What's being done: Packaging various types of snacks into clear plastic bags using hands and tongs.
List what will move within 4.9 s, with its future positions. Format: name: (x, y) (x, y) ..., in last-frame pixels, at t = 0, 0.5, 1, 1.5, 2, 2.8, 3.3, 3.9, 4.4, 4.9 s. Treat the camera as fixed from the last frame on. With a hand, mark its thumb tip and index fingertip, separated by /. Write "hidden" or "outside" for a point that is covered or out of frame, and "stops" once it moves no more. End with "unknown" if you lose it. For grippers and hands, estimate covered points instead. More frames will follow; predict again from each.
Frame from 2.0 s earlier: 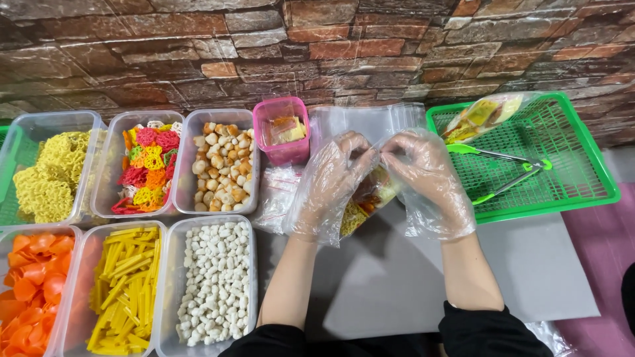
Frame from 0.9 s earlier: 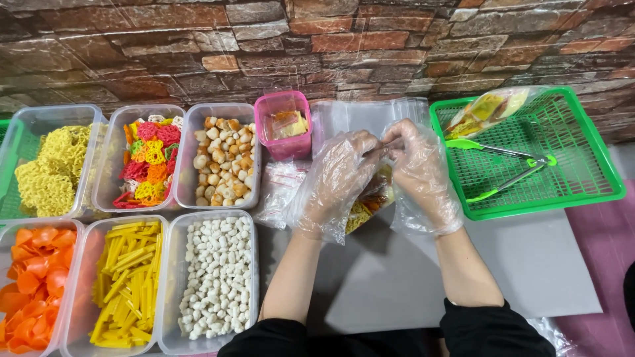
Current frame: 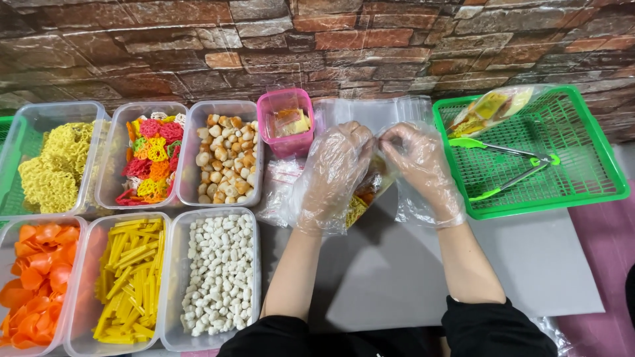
clear zip bag filled with noodles and snacks: (368, 184) (367, 179) (366, 178) (364, 176) (362, 175) (353, 174) (359, 177) (364, 173) (370, 172) (375, 179)
left hand: (370, 153)/(361, 154) (373, 146)/(363, 147) (365, 142)/(361, 140) (364, 137)/(357, 137) (357, 136)/(350, 137) (341, 127)/(338, 133) (344, 126)/(343, 132) (353, 130)/(351, 133) (364, 142)/(361, 147) (372, 138)/(356, 155)
right hand: (380, 141)/(383, 138) (383, 150)/(385, 148) (395, 160)/(396, 156) (390, 155)/(395, 156) (398, 164)/(400, 159) (396, 159)/(395, 148) (391, 152)/(392, 157) (398, 147)/(401, 157) (403, 142)/(409, 156) (417, 146)/(417, 143)

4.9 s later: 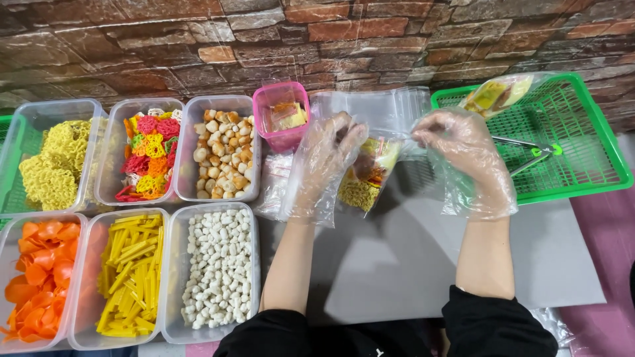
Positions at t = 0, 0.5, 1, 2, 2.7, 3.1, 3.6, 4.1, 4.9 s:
clear zip bag filled with noodles and snacks: (370, 170) (369, 168) (374, 176) (365, 172) (354, 168) (360, 166) (373, 166) (376, 162) (370, 143)
left hand: (364, 127)/(349, 146) (362, 127)/(350, 141) (379, 138)/(376, 141) (360, 132)/(356, 139) (350, 129)/(344, 131) (351, 131)/(348, 142) (360, 134)/(362, 141) (376, 139)/(372, 151) (347, 135)/(350, 128)
right hand: (413, 136)/(413, 133) (405, 127)/(412, 129) (389, 137)/(388, 136) (398, 130)/(402, 133) (382, 144)/(387, 155) (381, 140)/(381, 150) (390, 138)/(393, 147) (403, 127)/(407, 137) (386, 126)/(398, 144)

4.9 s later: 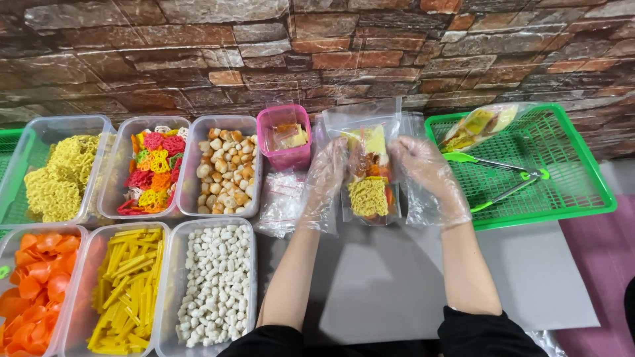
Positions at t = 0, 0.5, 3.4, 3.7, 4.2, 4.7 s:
clear zip bag filled with noodles and snacks: (368, 165) (360, 171) (369, 200) (367, 200) (381, 185) (369, 194)
left hand: (347, 156)/(349, 149) (336, 148)/(340, 147) (353, 172)/(354, 169) (347, 172)/(348, 177) (339, 184)/(359, 170) (341, 162)/(350, 168)
right hand: (384, 148)/(395, 166) (365, 126)/(370, 135) (391, 183)/(390, 177) (382, 186)/(380, 182) (411, 174)/(403, 167) (389, 174)/(386, 181)

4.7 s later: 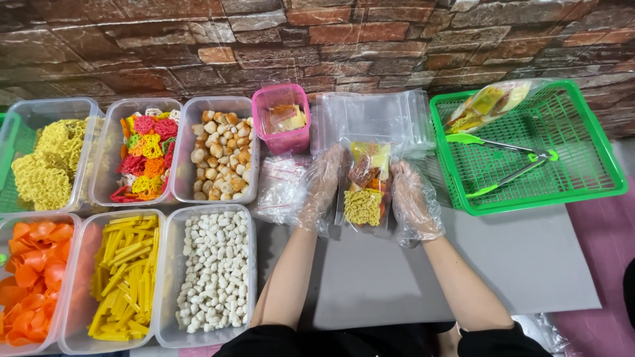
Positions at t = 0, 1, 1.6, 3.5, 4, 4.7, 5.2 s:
clear zip bag filled with noodles and snacks: (367, 180) (374, 198) (373, 200) (375, 182) (396, 158) (375, 141) (379, 147)
left hand: (338, 147)/(348, 153) (355, 165)/(350, 176) (361, 159)/(360, 163) (362, 162)/(359, 180) (348, 174)/(373, 172) (354, 156)/(356, 169) (343, 165)/(354, 161)
right hand: (389, 158)/(385, 166) (396, 158)/(399, 159) (421, 165)/(399, 158) (393, 170)/(388, 162) (434, 160)/(434, 148) (398, 160)/(401, 158) (407, 185)/(401, 166)

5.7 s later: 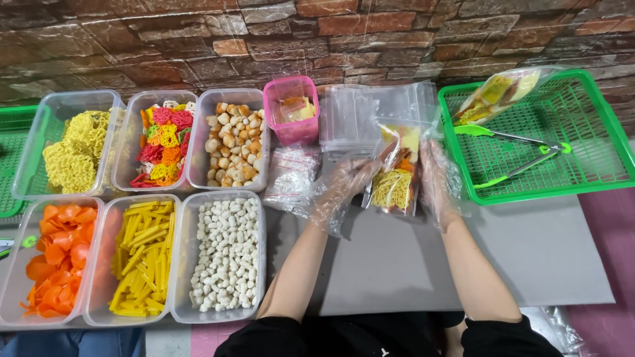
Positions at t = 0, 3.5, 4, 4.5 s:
clear zip bag filled with noodles and snacks: (396, 166) (385, 188) stops
left hand: (368, 158)/(389, 166) (369, 159)/(372, 161) (346, 162)/(344, 136) (367, 151)/(363, 149)
right hand: (426, 141)/(429, 135) (409, 150)/(401, 149) (421, 149)/(410, 157) (438, 164)/(420, 154)

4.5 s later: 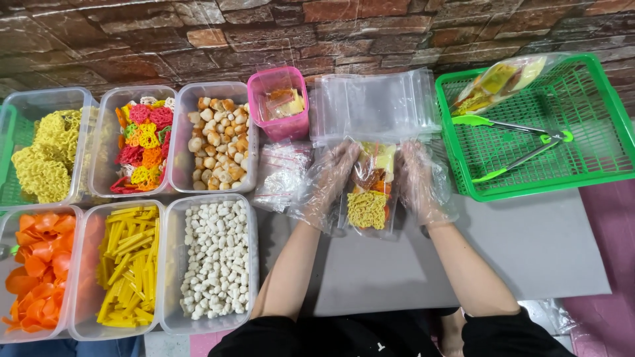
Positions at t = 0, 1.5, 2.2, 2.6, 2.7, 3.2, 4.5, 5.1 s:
clear zip bag filled with noodles and snacks: (372, 183) (423, 177) (585, 79) (570, 72) (576, 69) (590, 58) (617, 60) (617, 60)
left hand: (355, 148)/(353, 144) (407, 167)/(393, 178) (486, 199)/(492, 185) (480, 191)/(485, 180) (481, 190)/(485, 179) (473, 192)/(479, 182) (392, 171)/(410, 161) (331, 161)/(335, 127)
right hand: (432, 158)/(412, 148) (461, 160)/(473, 155) outside (625, 53)/outside (626, 53)/outside outside (596, 94)/outside (360, 148)/(359, 121)

